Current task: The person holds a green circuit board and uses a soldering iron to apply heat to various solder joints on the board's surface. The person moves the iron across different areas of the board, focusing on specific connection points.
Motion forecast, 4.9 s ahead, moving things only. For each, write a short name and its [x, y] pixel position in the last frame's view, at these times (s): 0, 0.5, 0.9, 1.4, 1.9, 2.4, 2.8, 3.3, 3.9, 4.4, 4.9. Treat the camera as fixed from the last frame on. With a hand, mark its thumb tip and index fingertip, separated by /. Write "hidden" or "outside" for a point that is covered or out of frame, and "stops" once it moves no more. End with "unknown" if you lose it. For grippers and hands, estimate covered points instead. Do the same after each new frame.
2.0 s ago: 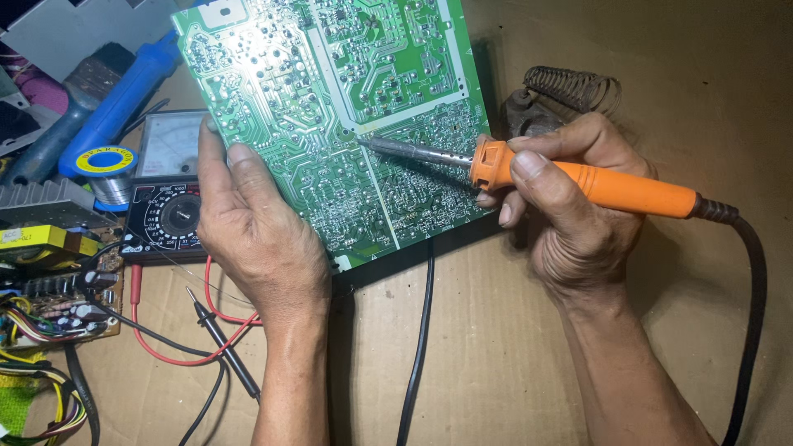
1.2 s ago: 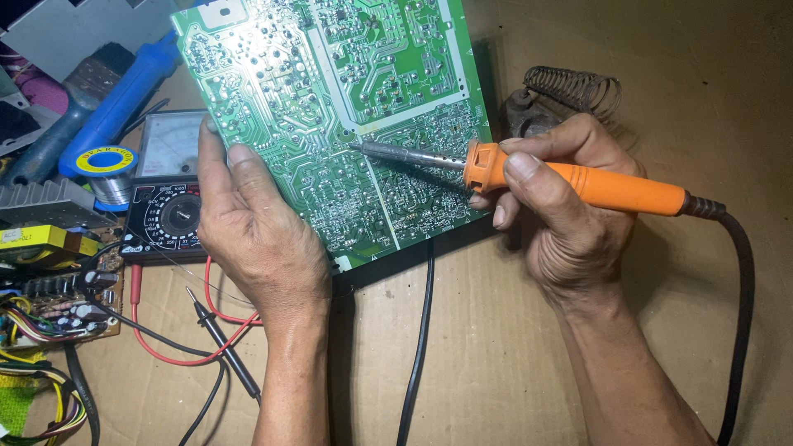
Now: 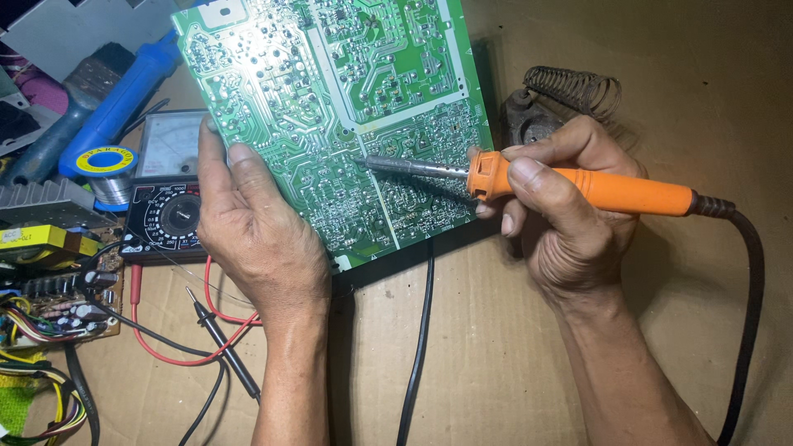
orange soldering iron: [543, 182] [543, 182] [554, 181] [535, 182] [526, 186] [519, 187] [514, 188] [531, 182] [524, 187] stops
right hand: [524, 163]/[519, 165] [521, 161]/[521, 166] [537, 162]/[535, 162] [516, 164]/[511, 160] [506, 167]/[501, 167] [498, 173]/[495, 170] [492, 172]/[489, 168] [515, 166]/[510, 164] [503, 169]/[502, 170] stops

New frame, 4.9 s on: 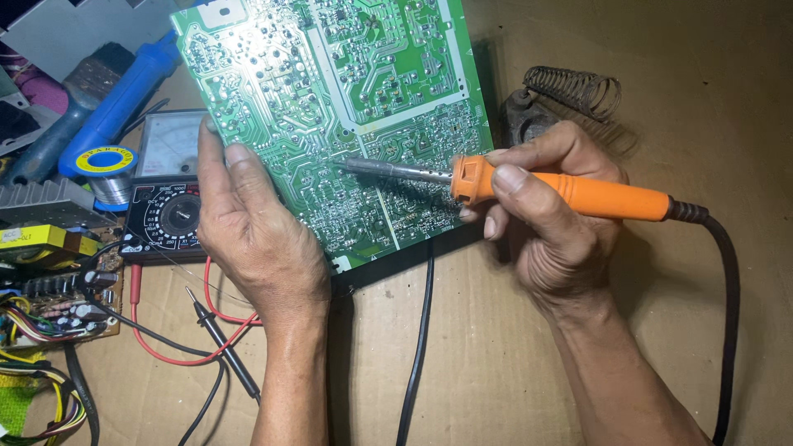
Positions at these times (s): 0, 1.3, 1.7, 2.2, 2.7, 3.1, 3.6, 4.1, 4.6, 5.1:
green circuit board: [344, 118] [343, 117] [342, 110] [342, 109] [342, 111] [342, 111] [342, 112] [343, 112] [367, 80] [383, 77]
orange soldering iron: [524, 187] [523, 183] [527, 162] [535, 184] [530, 185] [541, 182] [532, 183] [539, 181] [545, 133] [566, 138]
left hand: [232, 154]/[207, 119] [223, 153]/[207, 117] [200, 136]/[255, 122] [204, 138]/[248, 111] [205, 140]/[234, 107] [207, 143]/[227, 103] [209, 147]/[223, 106] [210, 146]/[224, 105] [244, 65]/[218, 55] [267, 56]/[236, 26]
right hand: [505, 168]/[501, 169] [511, 169]/[506, 164] [518, 157]/[518, 138] [520, 159]/[519, 180] [518, 160]/[520, 184] [529, 156]/[530, 177] [520, 160]/[518, 180] [531, 160]/[529, 169] [570, 124]/[566, 117] [578, 139]/[579, 121]

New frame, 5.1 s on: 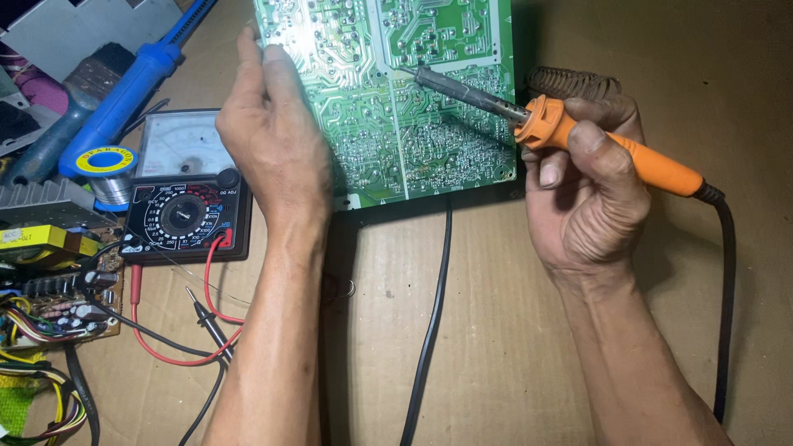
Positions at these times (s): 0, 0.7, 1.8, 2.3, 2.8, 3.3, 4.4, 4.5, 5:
green circuit board: [384, 74] [363, 86] stops
orange soldering iron: [565, 134] [572, 126] [610, 133] [620, 178] [606, 180] [602, 179] [626, 175] stops
left hand: [269, 54]/[239, 24] [253, 96]/[225, 76] [252, 96]/[243, 71] [254, 94]/[268, 80] [254, 94]/[258, 77] [255, 95]/[261, 78] [255, 95]/[261, 78] [253, 97]/[260, 78] [257, 96]/[258, 72]
right hand: [577, 135]/[578, 117] [562, 139]/[577, 104] [585, 137]/[614, 114] [645, 140]/[640, 173] [619, 147]/[618, 179] [614, 144]/[614, 179] [648, 137]/[645, 171] [642, 140]/[637, 173] [648, 135]/[651, 166]

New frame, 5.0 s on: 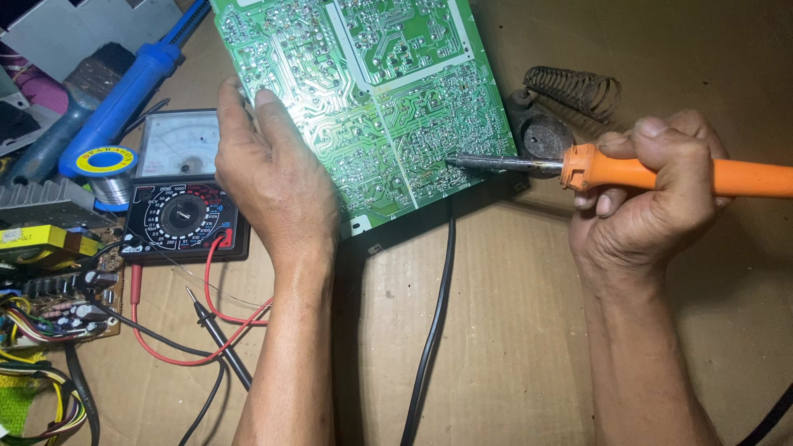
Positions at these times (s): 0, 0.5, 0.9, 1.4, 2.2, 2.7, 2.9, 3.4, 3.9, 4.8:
orange soldering iron: [626, 171] [629, 169] [619, 170] [619, 170] [620, 166] [614, 165] [613, 164] [624, 167] [620, 139] [611, 159]
right hand: [649, 135]/[652, 166] [651, 138]/[651, 159] [641, 135]/[642, 168] [640, 136]/[643, 167] [643, 130]/[641, 162] [637, 131]/[634, 166] [636, 130]/[634, 162] [648, 133]/[646, 157] [725, 104]/[623, 120] [647, 114]/[597, 143]

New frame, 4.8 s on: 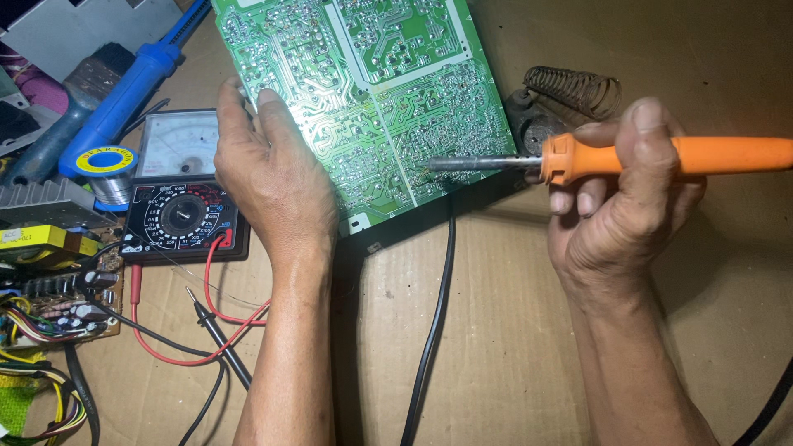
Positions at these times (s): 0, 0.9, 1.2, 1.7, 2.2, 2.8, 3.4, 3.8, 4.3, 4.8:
orange soldering iron: [612, 160] [569, 166] [569, 168] [571, 168] [579, 169] [572, 168] [578, 169] [551, 177] [543, 174] [545, 176]
left hand: [260, 97]/[259, 74] [259, 97]/[265, 73] [259, 96]/[260, 73] [260, 98]/[265, 72] [259, 97]/[265, 73] [259, 97]/[268, 76] [258, 97]/[268, 73] [249, 99]/[262, 82] [250, 98]/[256, 80] [195, 107]/[228, 78]
right hand: [648, 115]/[598, 143] [569, 126]/[548, 161] [566, 130]/[543, 159] [566, 134]/[547, 161] [576, 130]/[568, 166] [569, 131]/[559, 160] [579, 131]/[564, 168] [547, 139]/[523, 170] [539, 136]/[514, 169] [546, 140]/[521, 167]

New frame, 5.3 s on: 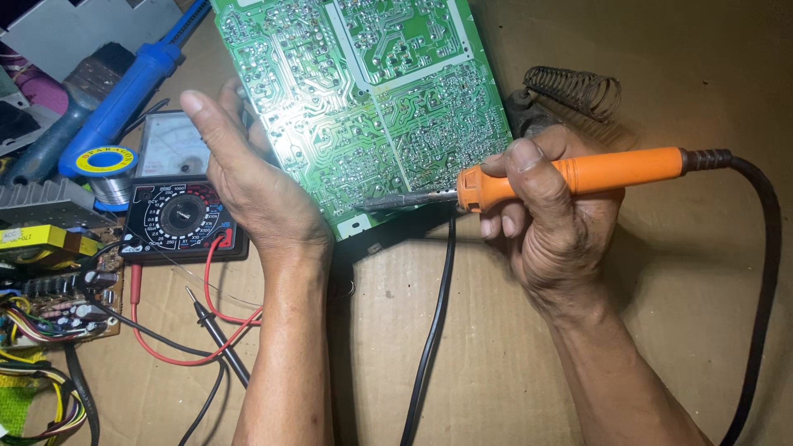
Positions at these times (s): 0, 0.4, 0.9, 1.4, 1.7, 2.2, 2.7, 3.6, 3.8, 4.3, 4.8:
orange soldering iron: [528, 181] [520, 179] [518, 175] [530, 174] [540, 175] [541, 178] [533, 181] [552, 161] [550, 163] [553, 166] [544, 165]
left hand: [183, 108]/[236, 77] [188, 107]/[242, 73] [189, 105]/[247, 69] [192, 107]/[245, 74] [193, 106]/[244, 74] [192, 111]/[240, 75] [193, 114]/[240, 73] [197, 117]/[232, 81] stops
right hand: [521, 148]/[500, 171] [512, 143]/[492, 166] [516, 137]/[487, 167] [527, 137]/[502, 161] [540, 135]/[520, 164] [537, 143]/[527, 173] [529, 146]/[514, 172] [518, 156]/[537, 139] [526, 146]/[531, 141] [542, 131]/[541, 152] [532, 135]/[537, 156]

